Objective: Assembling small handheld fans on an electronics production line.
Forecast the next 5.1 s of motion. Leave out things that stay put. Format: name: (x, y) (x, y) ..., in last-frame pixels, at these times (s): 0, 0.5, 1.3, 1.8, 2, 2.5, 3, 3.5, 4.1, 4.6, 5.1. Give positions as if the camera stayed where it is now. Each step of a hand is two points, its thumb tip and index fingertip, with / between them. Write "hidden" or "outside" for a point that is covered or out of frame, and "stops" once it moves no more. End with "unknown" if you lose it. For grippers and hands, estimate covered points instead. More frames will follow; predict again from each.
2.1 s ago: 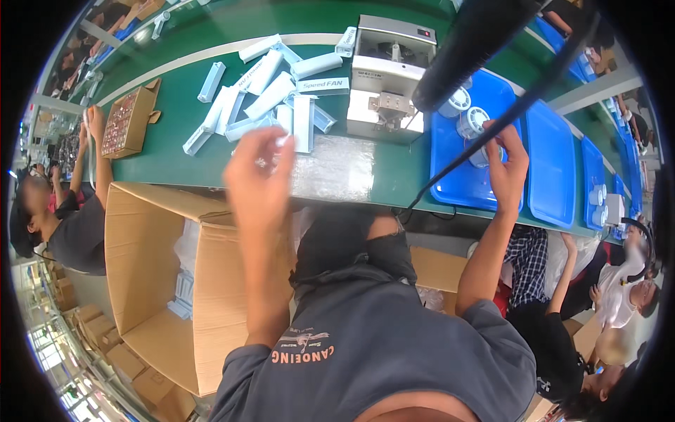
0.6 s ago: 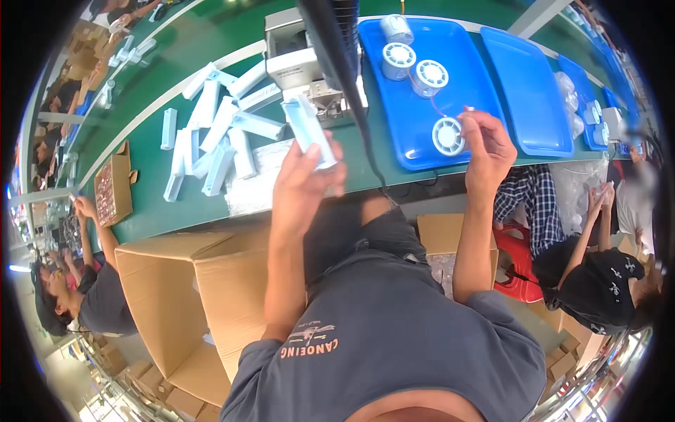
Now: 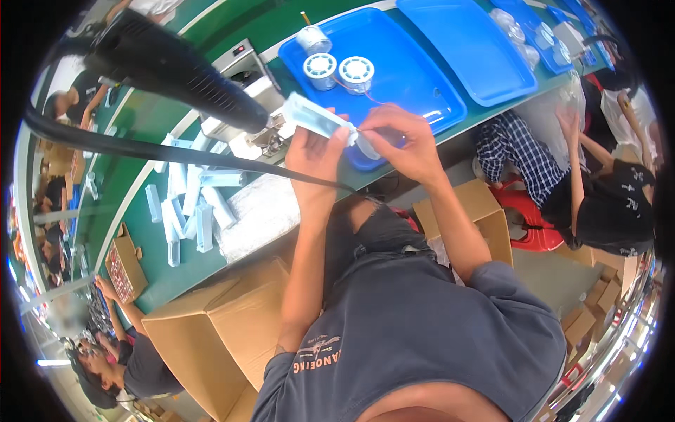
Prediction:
round light-blue fan head: (367, 148) (380, 141) (370, 135) (362, 135) (361, 136) (358, 142) (382, 104) outside outside stops
light-blue fan handle: (319, 118) (338, 101) (402, 116) (391, 119) (394, 118) (392, 112) (414, 76) outside outside outside outside
round light-blue fan head: (355, 75) (355, 75) (355, 75) (355, 75) (355, 75) (355, 75) (355, 75) (355, 75) (355, 75) (355, 75) (390, 89)
light-blue fan handle: (219, 208) (219, 208) (219, 208) (219, 208) (219, 208) (219, 208) (219, 208) (219, 208) (231, 213) (243, 218) (328, 87)
left hand: (344, 130)/(330, 111) (358, 112)/(348, 95) (391, 153)/(383, 108) (394, 143)/(382, 102) (394, 141)/(383, 107) (406, 142)/(387, 106) (277, 171)/(269, 164) (246, 183)/(226, 172) (247, 191)/(211, 186) (275, 201)/(243, 186) (358, 98)/(348, 81)
right hand: (368, 134)/(364, 129) (371, 130)/(371, 123) (391, 127)/(398, 103) (389, 128)/(395, 102) (391, 128)/(398, 102) (407, 113)/(397, 83) (436, 51)/(430, 55) outside outside (379, 84)/(378, 79) (403, 72)/(404, 72)

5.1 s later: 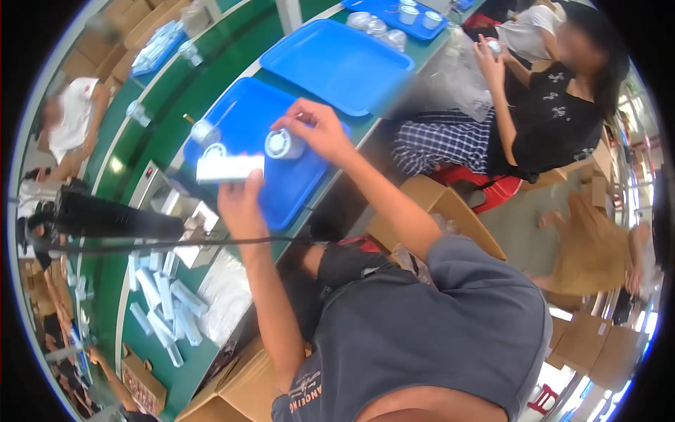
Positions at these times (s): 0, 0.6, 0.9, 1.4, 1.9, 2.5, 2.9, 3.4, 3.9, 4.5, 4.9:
round light-blue fan head: (283, 145) (292, 156) (289, 162) (291, 175) (275, 188) (258, 198) (227, 210) (225, 244) (176, 304) (171, 56) (196, 22)
light-blue fan handle: (230, 169) (235, 139) (245, 140) (279, 133) (309, 134) (295, 148) (290, 146) (277, 142) (287, 139) (227, 38) (227, 30)
left hand: (255, 167)/(246, 155) (252, 131)/(251, 127) (262, 131)/(258, 127) (308, 146)/(285, 125) (325, 167)/(305, 134) (327, 165)/(304, 132) (327, 162)/(306, 135) (325, 159)/(300, 133) (292, 160)/(277, 139) (250, 257)/(247, 254) (255, 259)/(253, 255)
right hand: (287, 124)/(289, 123) (277, 142)/(277, 137) (281, 136)/(281, 135) (287, 137)/(289, 114) (318, 132)/(319, 114) (315, 147)/(311, 122) (318, 142)/(309, 121) (301, 131)/(287, 111) (306, 95)/(301, 93) (246, 27)/(247, 31) (236, 25)/(240, 28)

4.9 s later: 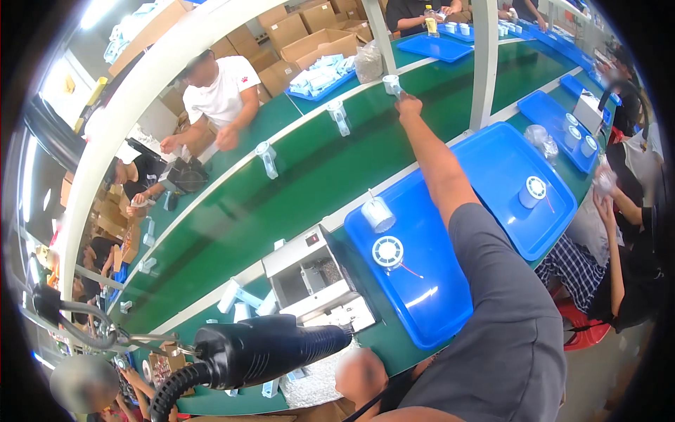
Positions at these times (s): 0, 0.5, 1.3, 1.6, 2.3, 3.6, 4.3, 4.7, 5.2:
round light-blue fan head: (391, 83) (302, 226) (302, 226) (302, 226) (302, 226) (302, 226) (302, 226) hidden hidden
light-blue fan handle: (400, 96) (374, 137) (374, 137) (374, 137) (374, 137) (374, 137) (374, 137) (374, 137) hidden
round light-blue fan head: (533, 191) (533, 191) (533, 191) (533, 191) (533, 191) (533, 191) (520, 245) (411, 415) (409, 414)
light-blue fan handle: hidden hidden (277, 353) (277, 353) (277, 353) (295, 337) (290, 366) (294, 371) (303, 372)
left hand: (369, 355)/(369, 351) (359, 351)/(356, 347) (301, 351)/(295, 339) (301, 355)/(297, 343) (300, 359)/(294, 347) (299, 351)/(285, 340) (289, 371)/(287, 345) (293, 375)/(300, 347) (320, 373)/(303, 348)
right hand: (401, 89)/(402, 94) (408, 143)/(408, 129) outside unknown

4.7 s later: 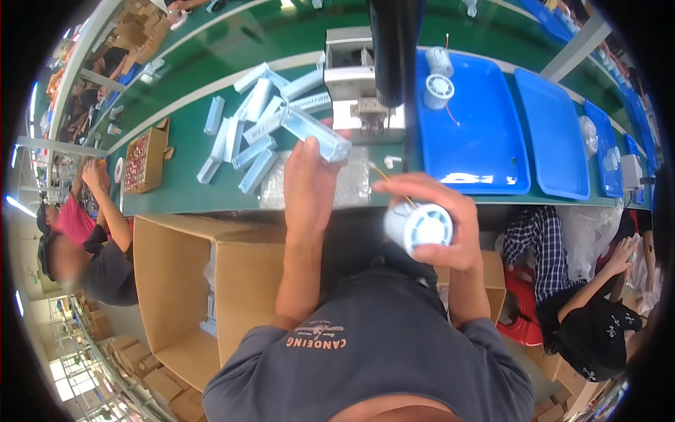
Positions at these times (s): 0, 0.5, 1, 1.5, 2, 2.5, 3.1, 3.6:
round light-blue fan head: (420, 228) (423, 223) (433, 228) (432, 225) (442, 256) (501, 211) (502, 167) (515, 185)
light-blue fan handle: (314, 134) (321, 138) (340, 155) (342, 167) (390, 229) (505, 166) (479, 134) (489, 153)
left hand: (308, 141)/(325, 123) (337, 149)/(328, 124) (334, 174)/(335, 135) (328, 181)/(346, 147) (377, 230)/(399, 209) (467, 229)/(458, 163) (469, 173)/(465, 145) (475, 167)/(480, 146)
right hand: (412, 257)/(391, 188) (399, 252)/(385, 187) (402, 252)/(400, 187) (408, 246)/(398, 189) (419, 284)/(405, 247) (461, 224)/(480, 184) (456, 186)/(470, 158) (484, 169)/(503, 145)

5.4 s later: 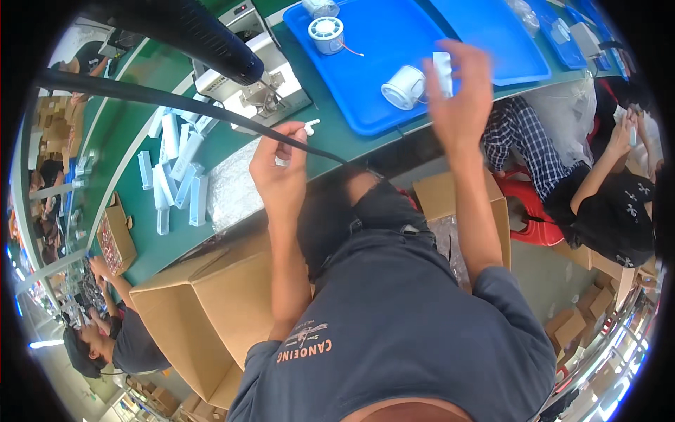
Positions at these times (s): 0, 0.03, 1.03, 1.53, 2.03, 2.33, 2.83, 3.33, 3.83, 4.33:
light-blue fan handle: (443, 75) (443, 74) (449, 63) stops
thin metal rod: hidden hidden hidden hidden hidden (319, 75) (321, 111) (276, 98) (278, 99) (301, 64)
left hand: (303, 134)/(299, 126) (303, 134)/(299, 126) (298, 149)/(296, 142) (320, 143)/(317, 136) (326, 125)/(327, 122) (339, 102)/(331, 99) (325, 104)/(318, 104) (269, 99)/(267, 89) (273, 101)/(273, 89) (255, 102)/(249, 97)
right hand: (413, 72)/(425, 56) (392, 82)/(398, 68) (331, 96)/(330, 93) (332, 81)/(333, 77) (347, 119)/(350, 113) (348, 119)/(351, 111) (328, 122)/(329, 114) (284, 105)/(278, 108) (284, 109)/(277, 113) (316, 109)/(307, 114)

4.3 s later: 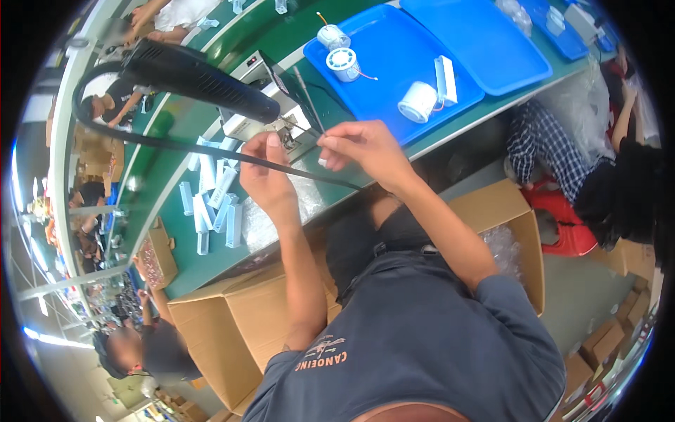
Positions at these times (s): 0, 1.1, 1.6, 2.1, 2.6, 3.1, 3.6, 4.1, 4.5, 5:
left hand: (273, 138)/(269, 134) (279, 126)/(273, 120) (263, 152)/(269, 151) (227, 109)/(230, 113) (223, 116)/(216, 108) (292, 165)/(284, 157) (325, 176)/(320, 168) (323, 174)/(320, 166) (318, 175)/(316, 167) (346, 157)/(344, 139)
right hand: (326, 140)/(320, 145) (329, 113)/(333, 118) (340, 107)/(336, 101) (339, 134)/(328, 106) (321, 133)/(315, 102) (367, 122)/(358, 107) (343, 162)/(343, 154) (284, 80)/(294, 79) (410, 47)/(418, 47) (459, 74)/(471, 72)

